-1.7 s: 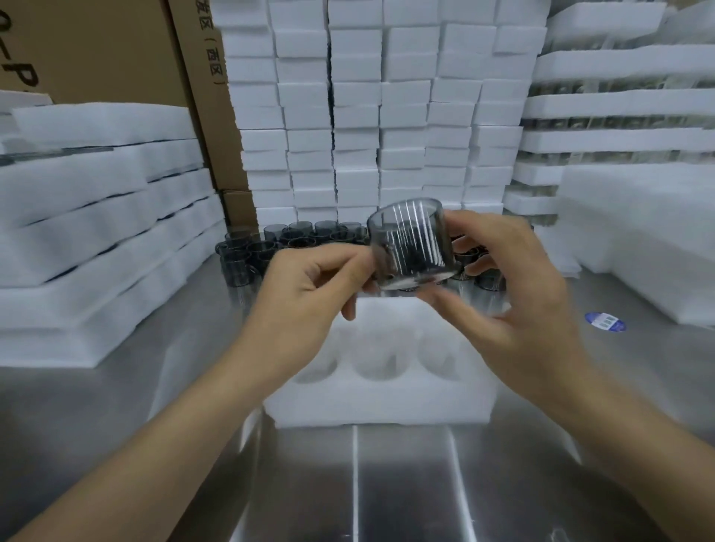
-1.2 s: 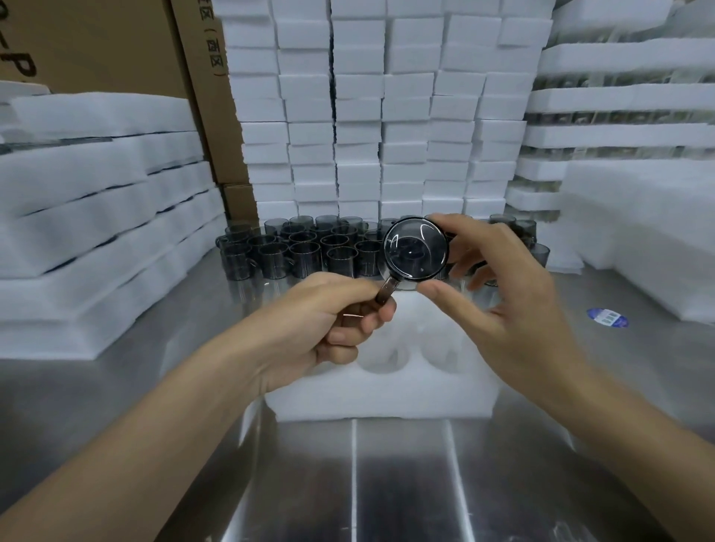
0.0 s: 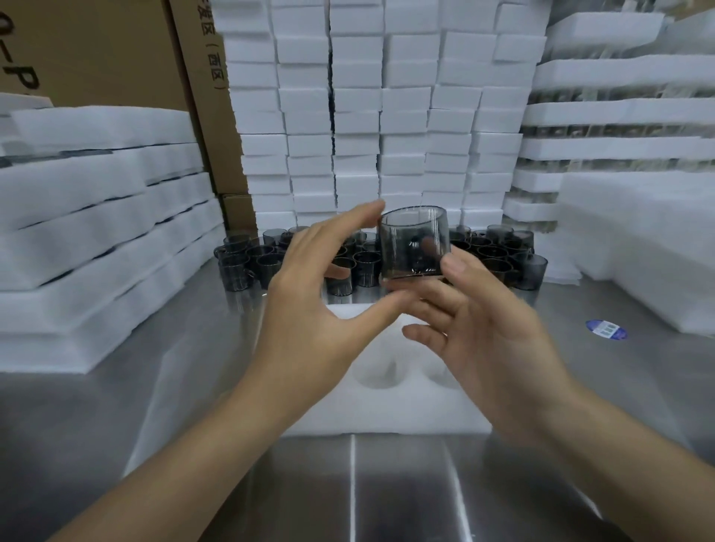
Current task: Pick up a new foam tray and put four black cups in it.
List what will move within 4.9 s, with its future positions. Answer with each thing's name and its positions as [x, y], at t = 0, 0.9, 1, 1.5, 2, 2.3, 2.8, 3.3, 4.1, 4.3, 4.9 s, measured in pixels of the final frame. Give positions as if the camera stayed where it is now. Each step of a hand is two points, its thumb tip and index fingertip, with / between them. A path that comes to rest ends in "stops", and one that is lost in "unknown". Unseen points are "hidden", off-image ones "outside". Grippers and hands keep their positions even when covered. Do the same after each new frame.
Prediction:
white foam tray with six slots: [380, 369] [380, 369] [380, 369] [381, 382] stops
black translucent glass cup: [413, 242] [426, 306] [441, 297] [450, 307] [445, 321] [440, 321] [438, 338] stops
left hand: [409, 292]/[379, 204] [413, 334]/[416, 259] [400, 324]/[401, 247] [367, 339]/[367, 304] [365, 338]/[367, 306] [365, 338]/[368, 305] [367, 339]/[369, 306] [367, 337]/[369, 307] [253, 259]/[206, 254] [248, 258]/[212, 256] [271, 273]/[244, 257]
right hand: [444, 260]/[411, 244] [424, 291]/[411, 272] [437, 281]/[425, 266] [457, 322]/[425, 275] [439, 339]/[414, 308] [432, 321]/[407, 283] [406, 356]/[388, 296] [404, 366]/[388, 303] [408, 353]/[387, 308] stops

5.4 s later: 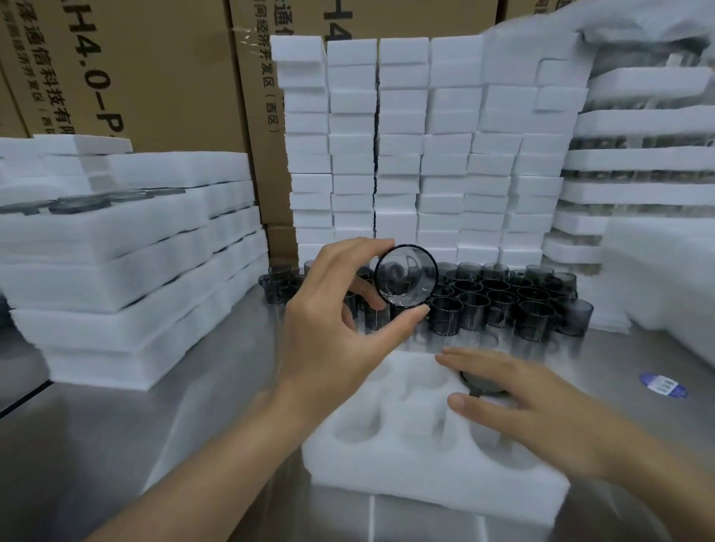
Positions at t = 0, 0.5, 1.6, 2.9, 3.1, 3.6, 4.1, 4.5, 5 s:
black translucent glass cup: [406, 276] [430, 295] [466, 331] [448, 336] [445, 344] [493, 391] [514, 422] [511, 431] [510, 440]
left hand: [418, 304]/[387, 243] [406, 277]/[425, 283] [444, 355]/[436, 293] [445, 363]/[445, 291] [458, 376]/[454, 301] [498, 423]/[500, 341] [536, 466]/[524, 369] [533, 457]/[522, 384] [527, 442]/[534, 388]
right hand: [454, 398]/[432, 352] [466, 361]/[488, 268] [468, 363]/[477, 287] [475, 353]/[474, 300] [476, 344]/[468, 318] [526, 303]/[513, 312] [533, 310]/[521, 322] [537, 312]/[526, 325] [553, 352]/[554, 319]

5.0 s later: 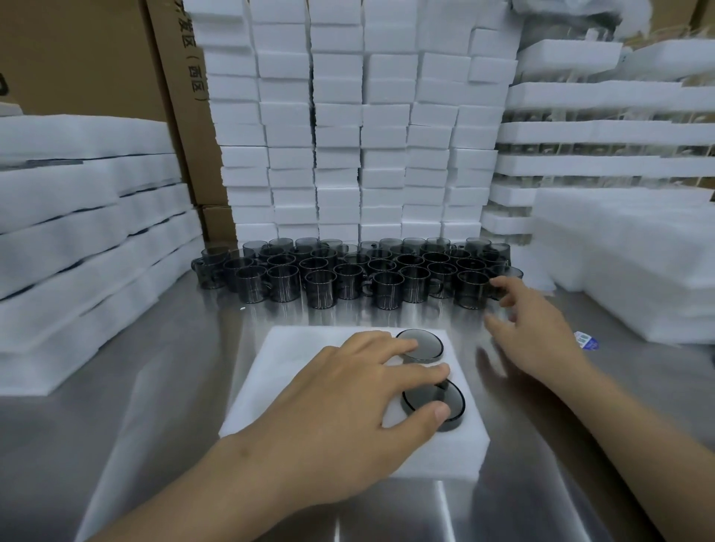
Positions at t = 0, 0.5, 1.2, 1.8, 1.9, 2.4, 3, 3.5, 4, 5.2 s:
black translucent glass cup: [471, 288] [471, 288] [451, 280] [402, 257] [393, 258] [375, 280] [390, 278] [418, 272] [389, 268] [385, 299]
left hand: [450, 403]/[460, 351] [279, 246]/[299, 253] [334, 294]/[345, 269] [383, 294]/[361, 223] [375, 280]/[353, 221] [339, 255]/[367, 260] [345, 266]/[376, 230] [387, 334]/[374, 243] [378, 309]/[358, 243] [373, 332]/[378, 253]
right hand: [486, 317]/[488, 286] [475, 316]/[483, 282] [445, 294]/[460, 272] [405, 300]/[445, 235] [397, 309]/[447, 236] [390, 318]/[403, 243] [393, 314]/[408, 243] [380, 308]/[428, 266] [405, 289]/[399, 250] [412, 273]/[395, 266]

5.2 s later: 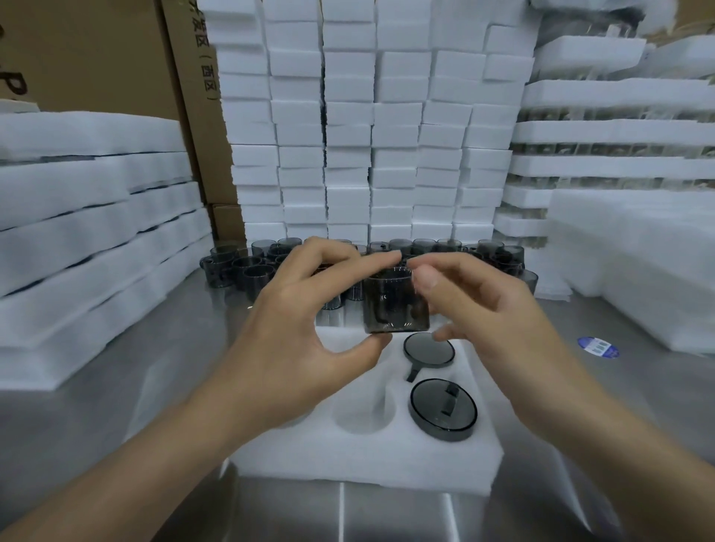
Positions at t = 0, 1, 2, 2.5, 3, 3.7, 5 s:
white foam tray with six slots: [368, 407] [396, 431] [400, 433] stops
black translucent glass cup: [395, 300] [412, 338] [393, 359] [394, 364] stops
black translucent glass cup: [258, 282] [258, 282] [258, 282] [258, 282] [253, 283] [253, 302] [371, 203]
left hand: [382, 334]/[388, 252] [354, 348]/[364, 341] [357, 350]/[368, 343] [334, 321]/[343, 333] [265, 295]/[257, 266] [275, 312]/[249, 290] [347, 175]/[401, 229]
right hand: [425, 273]/[406, 265] [418, 363]/[395, 309] [396, 346]/[376, 317] [393, 353]/[384, 328] [442, 317]/[442, 337] [439, 321]/[440, 344] [440, 318]/[437, 343]

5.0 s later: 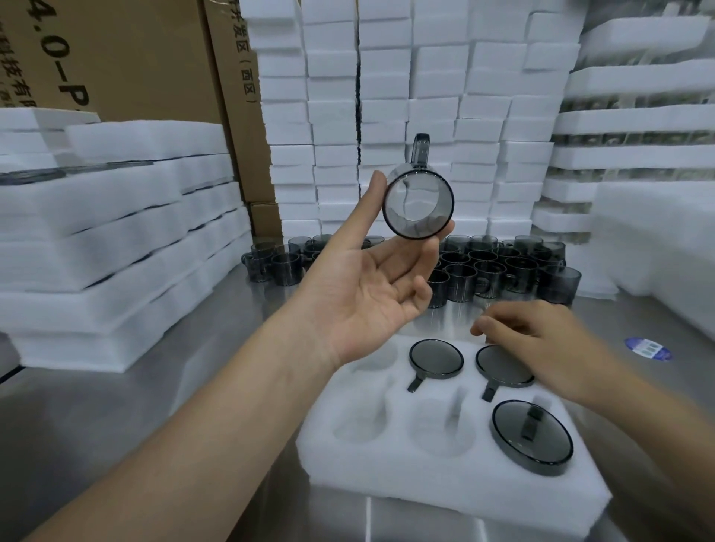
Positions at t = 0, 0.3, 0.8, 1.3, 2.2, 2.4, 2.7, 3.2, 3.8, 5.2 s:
white foam tray with six slots: [447, 427] [447, 427] [447, 427] [447, 427] [447, 427] [447, 427] [447, 427] [447, 427] [447, 427] [449, 365]
black translucent glass cup: [418, 203] [398, 267] [419, 304] [449, 287] [457, 316] [446, 309] [435, 311] [435, 361] [443, 406] [450, 361]
left hand: [394, 176]/[445, 227] [421, 279]/[391, 244] [438, 305]/[414, 275] [419, 312]/[420, 257] [435, 357]/[442, 261] [434, 341]/[432, 262] [415, 315]/[430, 272] [450, 367]/[449, 330] [456, 457]/[446, 383] [469, 411]/[456, 330]
right hand: [479, 315]/[475, 340] [482, 310]/[478, 325] [448, 327]/[447, 269] [467, 314]/[471, 254] [436, 348]/[464, 240] [443, 341]/[463, 244] [454, 341]/[442, 272] [495, 315]/[472, 265] [486, 308]/[472, 276] [536, 296]/[526, 291]

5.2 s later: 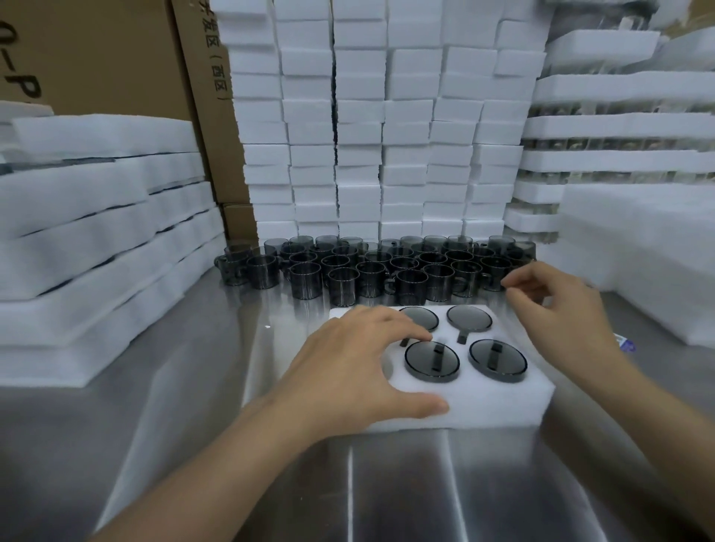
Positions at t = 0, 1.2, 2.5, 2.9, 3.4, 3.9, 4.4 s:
black translucent glass cup: [343, 286] [341, 286] [333, 276] [351, 212] [389, 181] [380, 193] [437, 286]
left hand: [452, 410]/[436, 330] [342, 303]/[338, 280] [346, 299]/[334, 282] [353, 240]/[330, 192] [385, 188]/[348, 163] [365, 182]/[379, 210] [439, 284]/[419, 242]
right hand: [511, 294]/[502, 289] [482, 306]/[482, 311] [483, 305]/[482, 312] [482, 305]/[480, 312] [484, 308]/[482, 313] [483, 307]/[482, 314] [447, 318]/[448, 252]

